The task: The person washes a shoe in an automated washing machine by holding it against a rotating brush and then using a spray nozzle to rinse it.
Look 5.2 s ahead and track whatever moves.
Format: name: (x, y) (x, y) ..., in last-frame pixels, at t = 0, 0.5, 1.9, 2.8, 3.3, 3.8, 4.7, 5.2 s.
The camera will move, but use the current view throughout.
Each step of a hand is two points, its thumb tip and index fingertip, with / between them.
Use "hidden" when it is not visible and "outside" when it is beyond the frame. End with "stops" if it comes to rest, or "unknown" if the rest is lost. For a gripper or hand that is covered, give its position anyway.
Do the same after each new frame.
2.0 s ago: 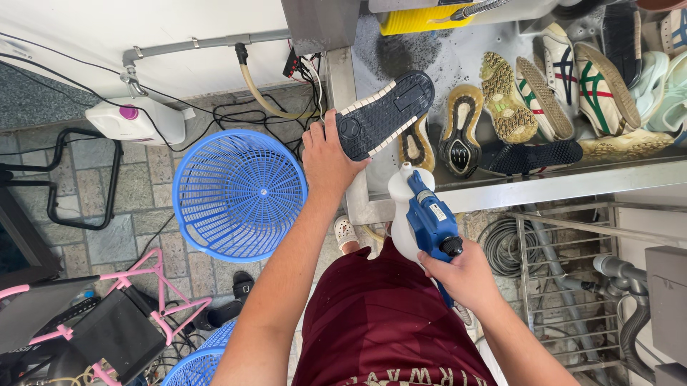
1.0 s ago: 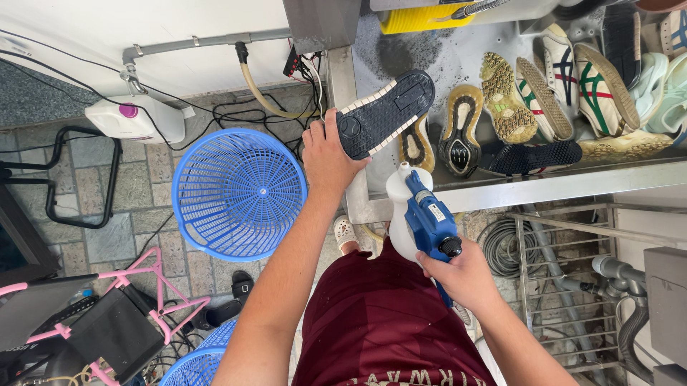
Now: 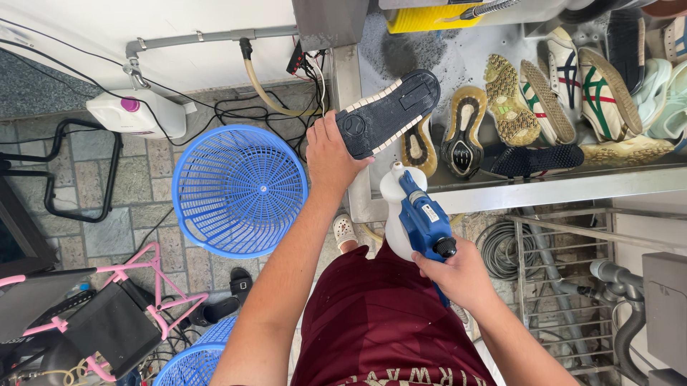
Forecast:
blue spray gun with white bottle: (422, 221) (422, 218) (419, 212) (444, 209) (441, 218) (460, 195) (442, 187) (442, 188)
left hand: (371, 161)/(331, 112) (371, 162)/(333, 111) (371, 163)/(332, 112) (361, 149)/(334, 111) (345, 127)/(338, 113) (323, 122)/(327, 117) stops
right hand: (416, 258)/(422, 254) (415, 256)/(421, 252) (411, 248)/(418, 244) (435, 248)/(434, 230) (430, 251)/(434, 237) (464, 233)/(464, 218) (445, 227)/(448, 219) (445, 227)/(449, 218)

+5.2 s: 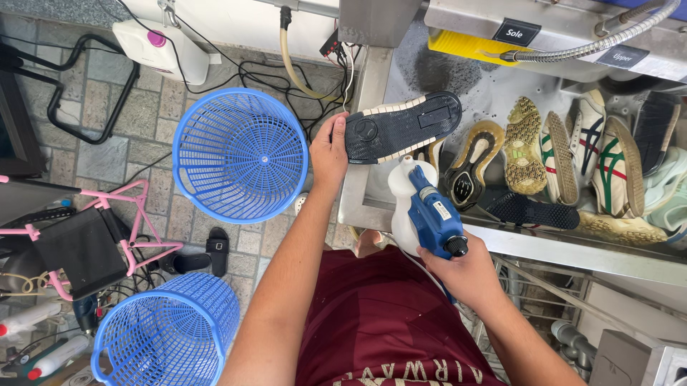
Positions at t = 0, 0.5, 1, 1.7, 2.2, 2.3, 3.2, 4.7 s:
blue spray gun with white bottle: (430, 214) (425, 228) (420, 232) (415, 233) (415, 233) (415, 234) (414, 232) (416, 216)
left hand: (341, 118)/(345, 114) (340, 119)/(347, 115) (341, 120)/(349, 115) (343, 122)/(350, 115) (343, 122)/(352, 115) (344, 122)/(352, 115) (345, 124)/(352, 115) (352, 134)/(351, 115)
right hand: (422, 252)/(428, 245) (418, 266)/(425, 259) (415, 269)/(422, 265) (408, 271)/(417, 266) (409, 270)/(418, 266) (409, 270)/(418, 267) (408, 268)/(416, 266) (406, 253)/(412, 247)

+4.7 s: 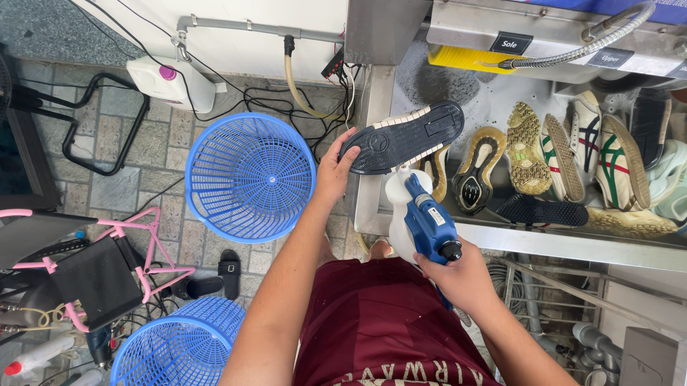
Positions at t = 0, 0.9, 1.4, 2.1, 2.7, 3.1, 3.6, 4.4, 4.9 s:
blue spray gun with white bottle: (425, 222) (427, 218) (416, 228) (413, 234) (413, 233) (418, 234) (411, 235) (454, 232) (500, 241)
left hand: (357, 148)/(354, 130) (353, 150)/(354, 131) (346, 154)/(349, 135) (344, 153)/(348, 135) (345, 152)/(349, 135) (345, 153)/(349, 134) (345, 154)/(348, 136) (357, 156)/(359, 133) (342, 132)/(348, 121)
right hand: (418, 259)/(423, 252) (420, 255)/(427, 248) (414, 265)/(420, 259) (414, 273)/(419, 263) (413, 271)/(419, 263) (416, 272)/(425, 267) (411, 273)/(418, 263) (442, 266)/(444, 255) (482, 277)/(485, 262)

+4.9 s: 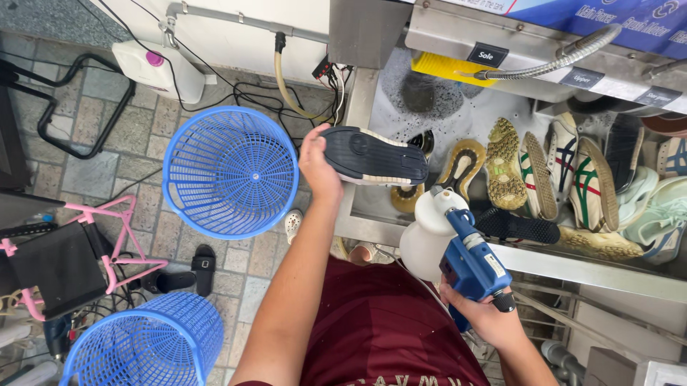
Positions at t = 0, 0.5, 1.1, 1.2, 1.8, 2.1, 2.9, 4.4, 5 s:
white sneaker with black sole: (372, 157) (367, 164) (373, 190) (373, 190) (387, 188) (409, 154) (340, 191) (333, 169) (333, 170)
blue spray gun with white bottle: (462, 255) (421, 254) (433, 288) (453, 296) (530, 302) (535, 279) (460, 263) (419, 260) (428, 252)
left hand: (320, 137)/(327, 126) (311, 135)/(331, 130) (321, 135)/(330, 137) (354, 155)/(354, 148) (400, 184)/(378, 156) (415, 151)/(367, 103) (336, 203)/(346, 154) (338, 193)/(318, 144) (338, 194)/(318, 144)
right hand: (442, 289)/(446, 275) (414, 295)/(419, 293) (409, 316)/(414, 301) (426, 319)/(433, 307) (507, 325)/(509, 314) (516, 307)/(517, 294) (442, 295)/(447, 282) (410, 299)/(415, 292) (415, 290)/(419, 291)

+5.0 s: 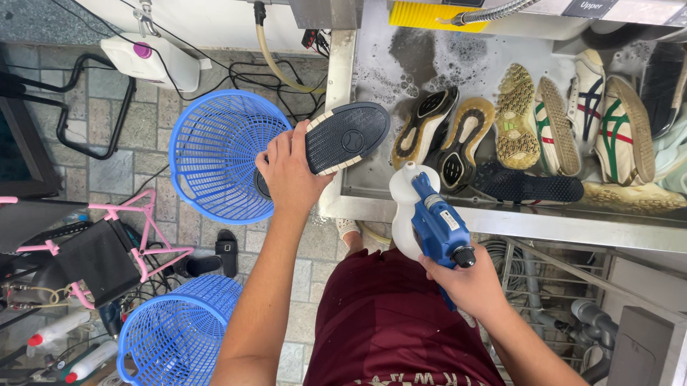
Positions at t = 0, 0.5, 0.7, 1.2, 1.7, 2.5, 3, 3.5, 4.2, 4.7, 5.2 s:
right hand: (424, 263)/(428, 263) (426, 258)/(429, 258) (426, 258)/(429, 256) (425, 257)/(428, 254) (424, 257)/(427, 254) (422, 256)/(425, 251) (421, 257)/(424, 255) (420, 258)/(424, 255) (419, 253)/(422, 248) stops

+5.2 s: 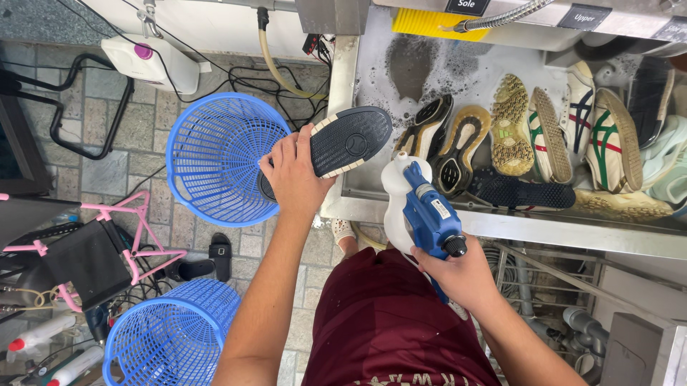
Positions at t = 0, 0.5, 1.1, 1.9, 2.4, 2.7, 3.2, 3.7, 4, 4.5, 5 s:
white sneaker with black sole: (327, 150) (328, 150) (328, 150) (329, 149) (330, 149) (329, 151) (329, 150) (328, 149) (340, 143) (308, 136) (345, 144)
blue spray gun with white bottle: (427, 214) (424, 215) (419, 215) (436, 212) (427, 217) (426, 219) (417, 223) (406, 228) (414, 227) (422, 236) (422, 244)
left hand: (338, 169)/(309, 125) (337, 170)/(309, 126) (338, 169)/(310, 126) (337, 169)/(310, 125) (340, 169)/(311, 125) (340, 168)/(311, 126) (341, 168)/(311, 124) (340, 170)/(311, 123) (322, 188)/(306, 122) (311, 181)/(267, 133) (335, 185)/(323, 120)
right hand: (415, 253)/(419, 249) (413, 254)/(415, 245) (410, 255)/(414, 247) (421, 250)/(426, 245) (417, 258)/(420, 254) (415, 259)/(421, 259) (412, 265)/(417, 262) (403, 269)/(410, 263) (406, 266)/(410, 259) (410, 272)/(413, 256) (414, 283)/(417, 271)

